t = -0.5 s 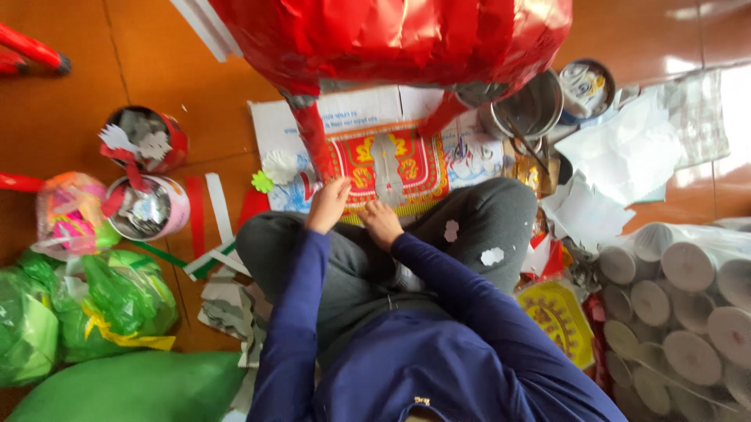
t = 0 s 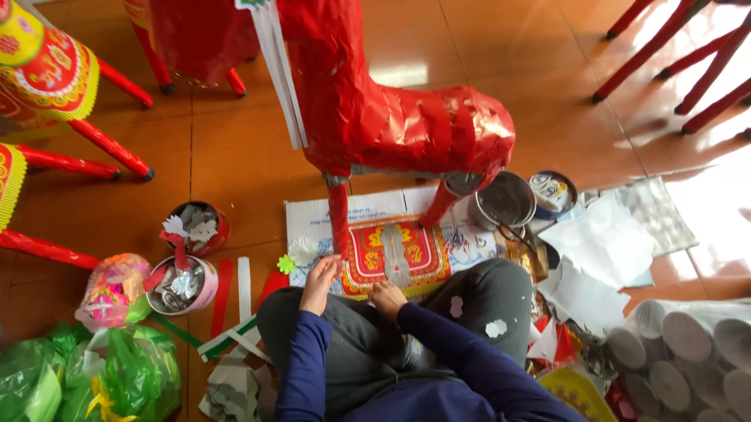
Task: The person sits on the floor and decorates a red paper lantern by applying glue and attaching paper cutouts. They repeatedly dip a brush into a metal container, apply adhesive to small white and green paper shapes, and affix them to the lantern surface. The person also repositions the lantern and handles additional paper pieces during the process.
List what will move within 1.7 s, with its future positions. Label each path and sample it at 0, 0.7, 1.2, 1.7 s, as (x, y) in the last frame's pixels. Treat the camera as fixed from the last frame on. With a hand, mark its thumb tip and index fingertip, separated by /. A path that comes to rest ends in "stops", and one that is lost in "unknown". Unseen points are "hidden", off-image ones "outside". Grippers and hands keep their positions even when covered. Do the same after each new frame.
red and yellow patterned paper sheet: (394, 256) (392, 243) (394, 246) (385, 305)
left hand: (336, 261)/(340, 255) (330, 260)/(335, 254) (338, 254)/(346, 266) (359, 258)/(358, 250)
right hand: (369, 299)/(371, 295) (369, 269)/(375, 265) (386, 253)/(377, 255) (392, 302)/(387, 276)

